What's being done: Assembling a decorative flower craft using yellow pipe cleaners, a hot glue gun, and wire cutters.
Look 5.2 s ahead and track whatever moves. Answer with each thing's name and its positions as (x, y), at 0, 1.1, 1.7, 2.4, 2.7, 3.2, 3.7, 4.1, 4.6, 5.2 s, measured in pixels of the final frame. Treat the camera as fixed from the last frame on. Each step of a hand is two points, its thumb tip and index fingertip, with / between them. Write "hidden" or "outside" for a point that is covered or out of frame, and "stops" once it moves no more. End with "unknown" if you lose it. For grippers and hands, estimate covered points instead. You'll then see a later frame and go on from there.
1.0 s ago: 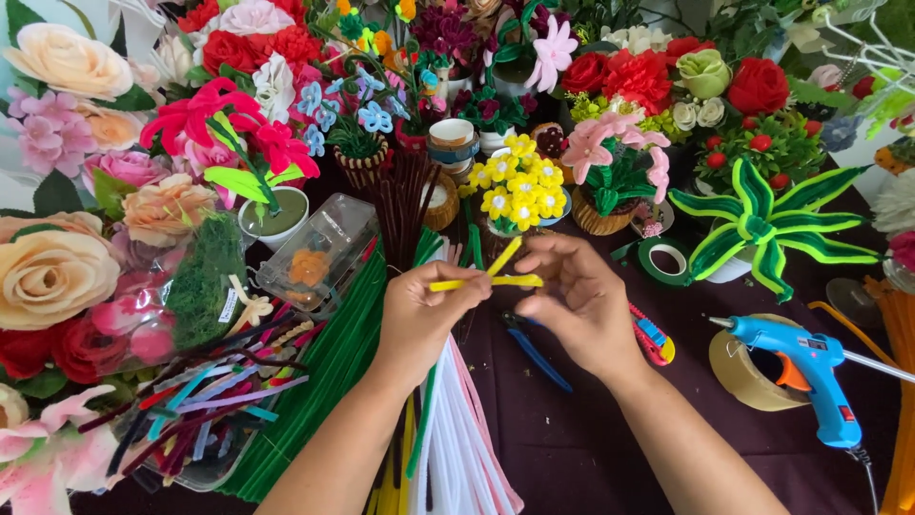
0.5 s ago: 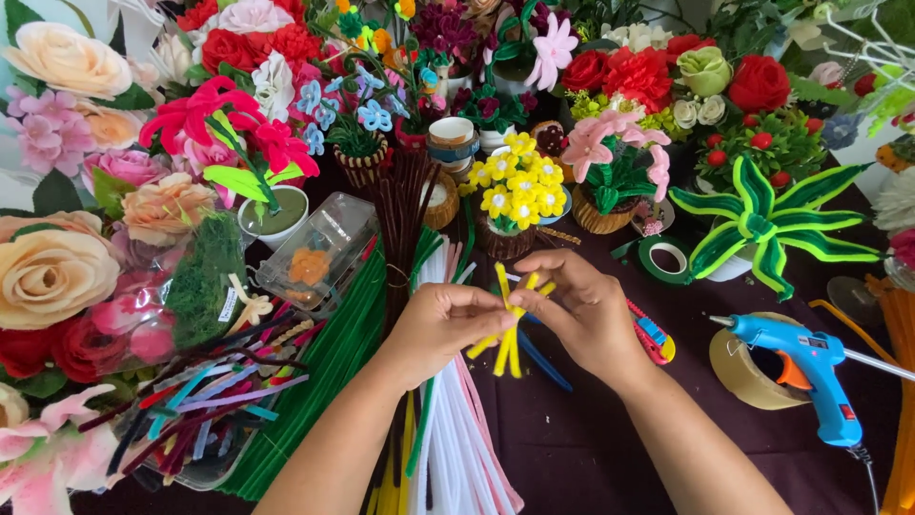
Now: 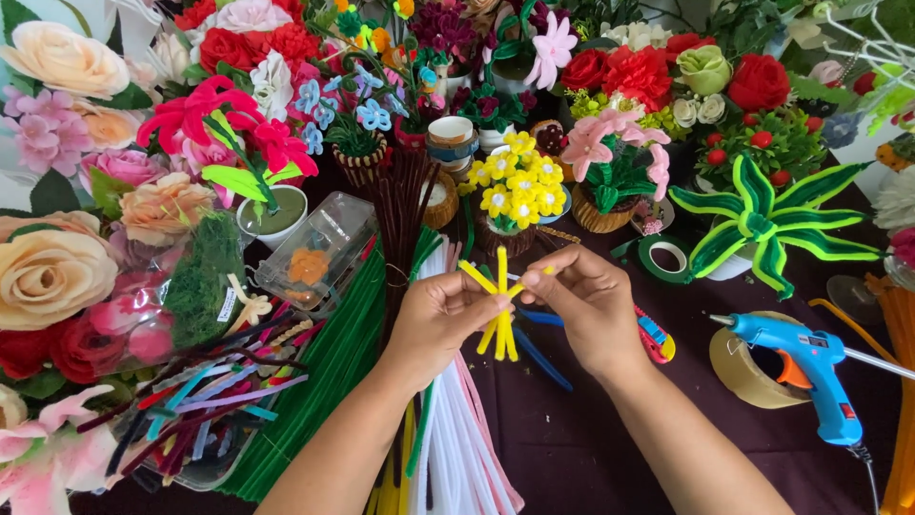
yellow pipe cleaner star: (503, 299) (482, 281) (496, 288) (493, 281) (491, 285) (492, 291) (495, 303) (498, 295) (489, 282) (481, 276)
left hand: (508, 304)/(507, 298) (487, 284)/(492, 280) (496, 291)/(500, 292) (496, 283)/(500, 278) (494, 286)/(498, 281) (497, 296)/(500, 292) (502, 308)/(502, 308) (505, 298)/(504, 298) (496, 287)/(496, 278) (486, 278)/(486, 273)
right hand: (523, 279)/(526, 273) (508, 285)/(500, 283) (522, 269)/(524, 266) (485, 304)/(490, 280) (492, 303)/(494, 287) (514, 283)/(512, 286) (504, 287)/(516, 278) (531, 268)/(537, 252) (504, 284)/(505, 286) (482, 304)/(484, 309)

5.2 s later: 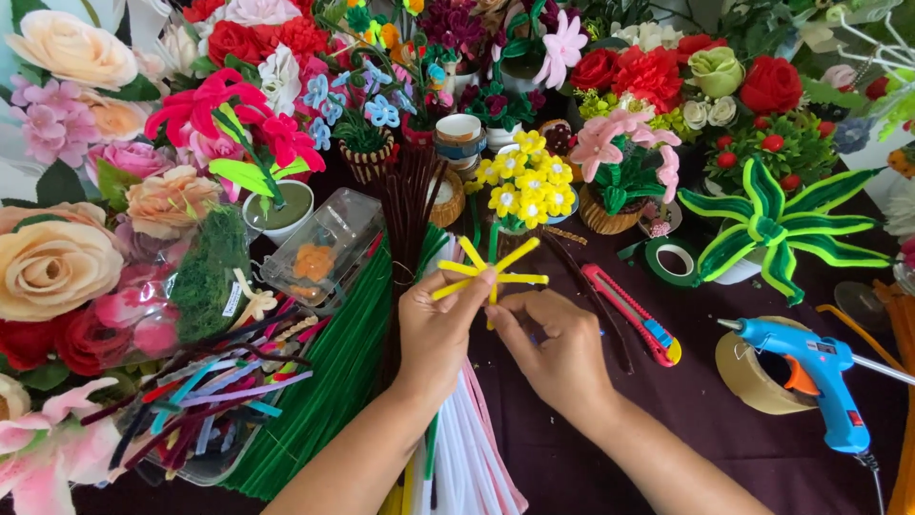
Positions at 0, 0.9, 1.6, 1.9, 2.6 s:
yellow pipe cleaner star: (489, 275) (484, 270) (478, 271) (507, 296) (486, 275)
left hand: (494, 277)/(494, 271) (489, 274)/(488, 270) (488, 274)/(486, 268) (517, 306)/(513, 294) (487, 278)/(488, 274)
right hand: (489, 303)/(491, 308) (510, 292)/(515, 298) (547, 270)/(547, 255) (516, 288)/(518, 279) (481, 330)/(488, 320)

